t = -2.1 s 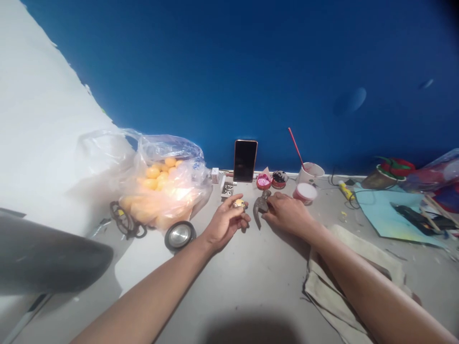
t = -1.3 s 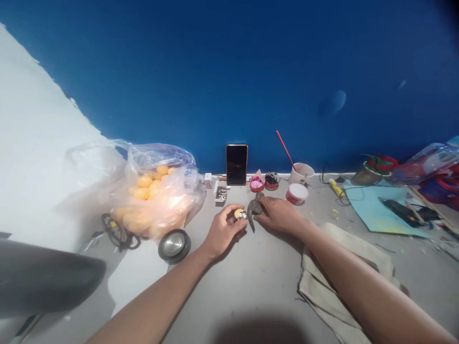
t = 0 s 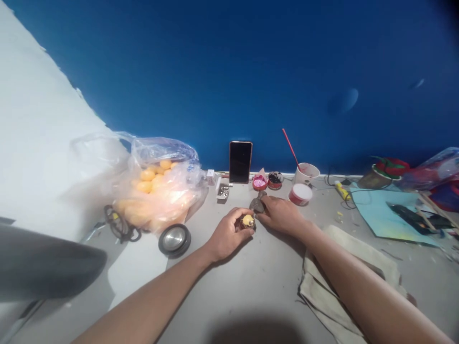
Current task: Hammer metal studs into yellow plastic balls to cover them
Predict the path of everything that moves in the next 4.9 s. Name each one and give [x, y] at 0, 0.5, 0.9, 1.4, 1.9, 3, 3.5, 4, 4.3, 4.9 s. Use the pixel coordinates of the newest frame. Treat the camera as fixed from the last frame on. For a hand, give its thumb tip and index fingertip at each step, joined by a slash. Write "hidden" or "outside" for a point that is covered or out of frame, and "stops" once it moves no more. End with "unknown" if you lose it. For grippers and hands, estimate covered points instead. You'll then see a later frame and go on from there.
yellow ball with metal studs: [247, 221] [247, 222] [247, 222] [245, 218] [245, 219] [240, 211] [238, 208] [234, 210] [228, 208] [235, 202]
left hand: [255, 231]/[254, 216] [253, 233]/[255, 217] [253, 233]/[255, 217] [251, 229]/[251, 212] [250, 230]/[251, 213] [246, 218]/[242, 204] [243, 215]/[241, 202] [234, 204]/[238, 201] [238, 211]/[233, 207] [215, 192]/[233, 192]

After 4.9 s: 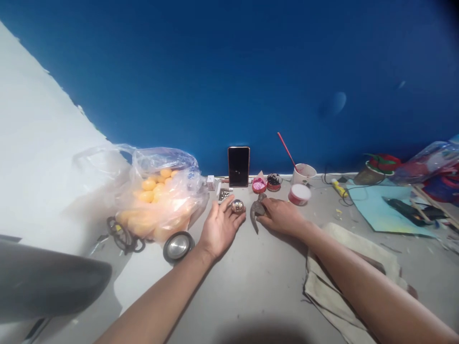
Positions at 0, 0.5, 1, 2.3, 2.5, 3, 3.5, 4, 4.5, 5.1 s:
yellow ball with metal studs: [237, 206] [245, 222] [239, 221] [237, 226] hidden hidden hidden [230, 210] [233, 210] [236, 209]
claw hammer with wooden handle: [257, 208] [257, 208] [258, 209] [251, 216] stops
small metal stud: hidden hidden hidden hidden [237, 199] [240, 210] [243, 206] [245, 203] stops
left hand: [217, 197]/[235, 196] [249, 226]/[251, 207] [247, 220]/[250, 215] [247, 222]/[250, 230] [239, 210]/[240, 210] [242, 211]/[238, 214] [241, 211]/[236, 212] [235, 211]/[232, 203] unknown
right hand: [261, 214]/[264, 209] [261, 214]/[265, 208] [264, 215]/[267, 211] [226, 193]/[227, 196] [238, 199]/[239, 203] [243, 211]/[243, 212] [240, 213]/[236, 212] [245, 204]/[245, 206] [249, 202]/[249, 200] [250, 202]/[250, 201]

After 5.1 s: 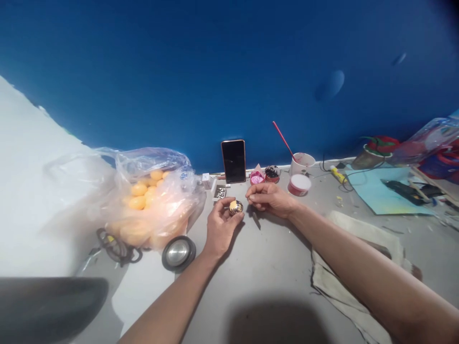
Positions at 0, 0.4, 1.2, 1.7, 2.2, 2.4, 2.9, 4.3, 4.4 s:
small metal stud: [247, 198] [248, 201] [244, 202] [242, 207] [241, 207] [241, 207] [241, 207] [243, 210] [244, 209]
right hand: [249, 199]/[248, 198] [248, 203]/[251, 204] [247, 204]/[247, 206] [243, 209]/[245, 207] [242, 210]/[243, 209] [242, 210]/[243, 209] [242, 210]/[243, 209] [245, 215]/[246, 212] [246, 213]/[247, 211]

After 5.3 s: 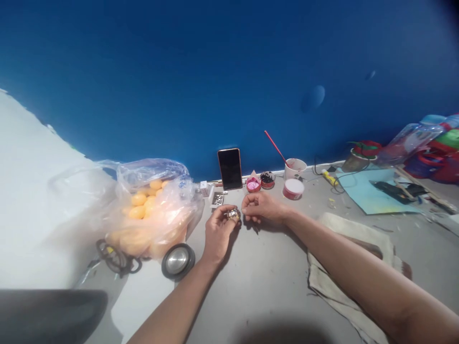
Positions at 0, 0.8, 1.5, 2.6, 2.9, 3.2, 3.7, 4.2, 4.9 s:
claw hammer with wooden handle: [254, 226] [255, 210] [256, 187] [249, 194] [257, 183] [255, 188] [250, 200] [253, 199] [250, 209]
left hand: [238, 216]/[234, 210] [239, 220]/[231, 208] [240, 220]/[232, 210] [243, 224]/[235, 215] [240, 226]/[233, 213] [243, 225]/[235, 212] [245, 227]/[239, 216] [239, 222]/[233, 206] [234, 217]/[231, 211]
right hand: [241, 214]/[245, 213] [263, 214]/[264, 212] [249, 205]/[253, 204] [251, 205]/[253, 204] [257, 194]/[255, 193] [253, 201]/[254, 201] [254, 204]/[255, 206] [256, 203]/[258, 200] [258, 209]/[259, 205]

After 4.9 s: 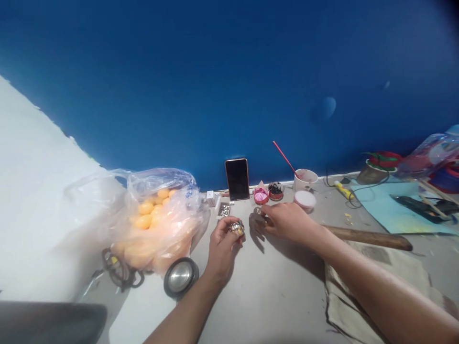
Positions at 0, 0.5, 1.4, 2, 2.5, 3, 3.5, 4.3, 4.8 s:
left hand: [242, 230]/[238, 223] [242, 232]/[241, 223] [244, 230]/[239, 224] [245, 229]/[240, 222] [246, 229]/[240, 216] stops
right hand: [267, 221]/[268, 218] [265, 225]/[264, 220] [271, 228]/[265, 222] stops

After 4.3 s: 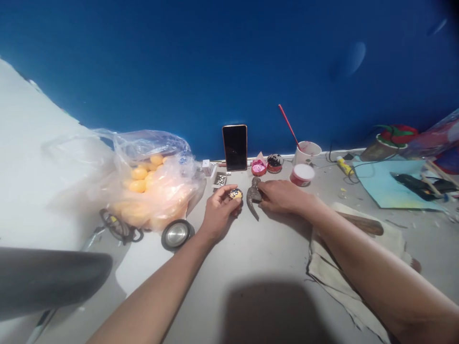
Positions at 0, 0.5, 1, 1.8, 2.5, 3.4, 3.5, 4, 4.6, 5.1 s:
left hand: [243, 198]/[237, 188] [244, 199]/[238, 189] [244, 199]/[238, 189] [244, 200]/[238, 189] [245, 202]/[238, 188] [239, 205]/[241, 189] [240, 204]/[242, 191] [239, 206]/[246, 193] [238, 207]/[247, 197] [242, 200]/[242, 187]
right hand: [264, 200]/[261, 195] [264, 201]/[262, 195] [263, 201]/[262, 195] [263, 201]/[261, 194] [263, 201]/[261, 195] [244, 204]/[236, 191] [244, 204]/[235, 193] [244, 204]/[237, 197] [244, 204]/[236, 198] [246, 200]/[238, 194]

